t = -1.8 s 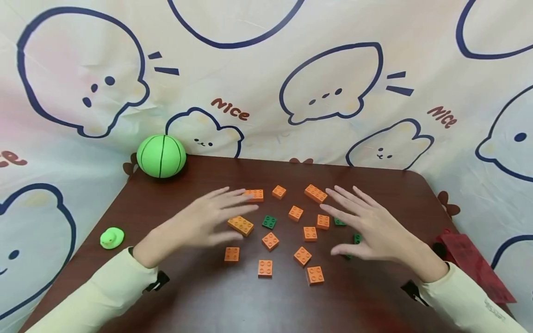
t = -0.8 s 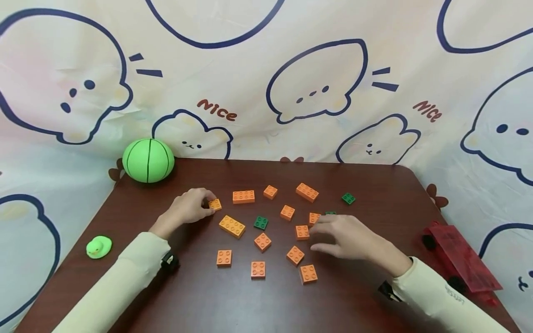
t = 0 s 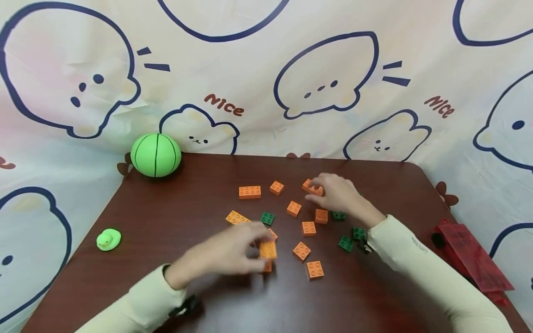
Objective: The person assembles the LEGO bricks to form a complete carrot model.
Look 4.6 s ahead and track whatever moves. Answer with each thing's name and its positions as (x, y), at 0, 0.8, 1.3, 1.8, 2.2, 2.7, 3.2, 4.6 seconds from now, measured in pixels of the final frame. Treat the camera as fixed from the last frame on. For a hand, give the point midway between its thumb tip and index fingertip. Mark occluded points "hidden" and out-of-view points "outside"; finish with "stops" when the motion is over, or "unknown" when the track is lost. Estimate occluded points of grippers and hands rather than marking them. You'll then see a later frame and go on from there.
small yellow-orange square brick: (267, 250) (306, 293) (292, 256) (288, 246) (285, 247) hidden hidden hidden
long orange brick: (312, 188) (314, 186) (318, 207) (305, 235) (292, 238) stops
small orange square brick: (315, 270) (318, 252) stops
small orange square brick: (272, 235) (272, 235) (260, 230) (255, 224) stops
small orange square brick: (301, 251) (299, 244) (283, 218) (280, 212) stops
left hand: (263, 255) (301, 296) (288, 258) (282, 244) (282, 245) (278, 246) (278, 246) (255, 216)
right hand: (300, 195) (306, 187) (306, 210) (295, 238) (283, 240) stops

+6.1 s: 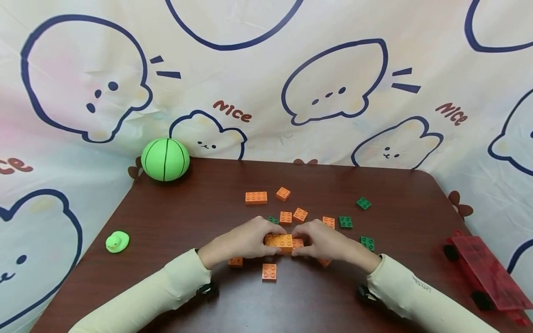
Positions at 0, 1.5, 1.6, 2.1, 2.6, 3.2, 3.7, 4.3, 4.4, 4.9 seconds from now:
long orange brick: (256, 197) (256, 197) (256, 197) (256, 197) (254, 197) (271, 192) (307, 230) (303, 241) stops
right hand: (284, 249) (286, 250) (288, 250) (276, 211) (247, 198) (262, 195) (292, 234) (290, 245) stops

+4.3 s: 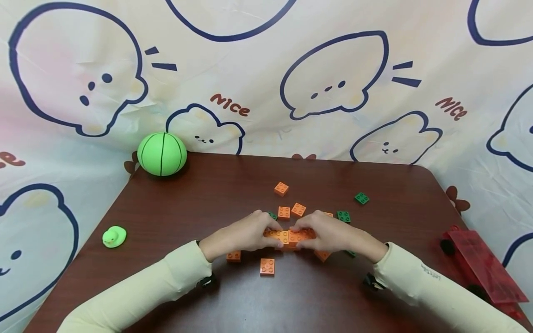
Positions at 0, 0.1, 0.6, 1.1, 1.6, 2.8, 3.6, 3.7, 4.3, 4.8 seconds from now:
small orange square brick: (233, 256) (233, 256) (233, 256) (233, 256) (233, 256) (249, 232) (267, 232) stops
left hand: (279, 241) (279, 241) (279, 241) (279, 240) (280, 240) (251, 237) (270, 236) (270, 236) (272, 230) (271, 230)

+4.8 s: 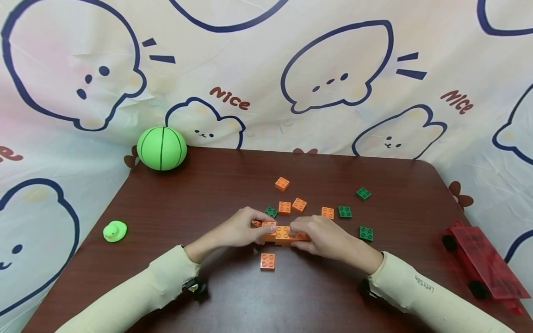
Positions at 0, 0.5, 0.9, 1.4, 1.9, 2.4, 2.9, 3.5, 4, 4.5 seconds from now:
small orange square brick: hidden hidden hidden hidden hidden hidden (324, 245) (324, 230) (311, 229) (312, 229)
left hand: (271, 226) (269, 227) (270, 226) (271, 226) (271, 225) (273, 230) (283, 237) stops
right hand: (286, 244) (285, 244) (284, 243) (285, 243) (285, 245) (287, 239) (318, 250) (319, 238) (306, 237) (307, 239)

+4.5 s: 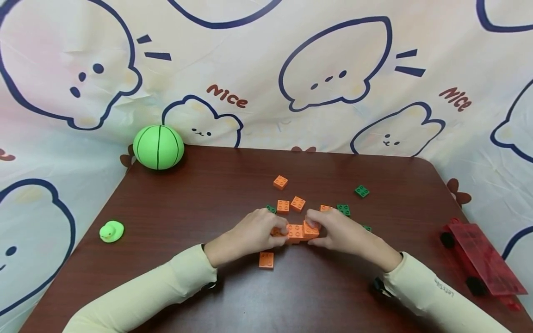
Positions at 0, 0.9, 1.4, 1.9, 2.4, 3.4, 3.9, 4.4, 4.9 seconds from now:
left hand: (280, 239) (280, 239) (280, 239) (281, 239) (281, 239) (281, 239) (282, 239) (267, 208) (252, 223)
right hand: (306, 238) (302, 235) (303, 239) (304, 238) (302, 239) (301, 228) (300, 227) (291, 237) (290, 238)

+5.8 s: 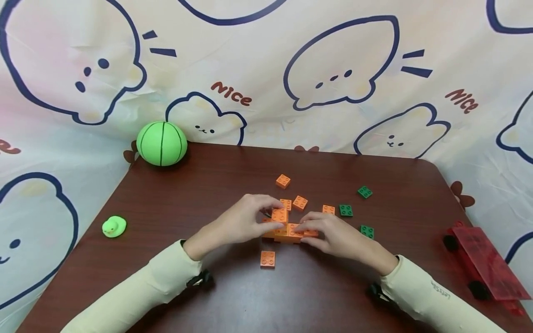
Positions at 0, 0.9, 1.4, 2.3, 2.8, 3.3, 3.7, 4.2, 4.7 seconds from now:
small orange square brick: (280, 216) (283, 226) stops
small orange square brick: (312, 219) (312, 219) (312, 219) (312, 219) (312, 219) (314, 209) (301, 218) (296, 226) (295, 227)
left hand: (278, 218) (282, 228) stops
right hand: (292, 238) (292, 239) (293, 239) (293, 240) (310, 218) (308, 214) (298, 225) (292, 235) (294, 239)

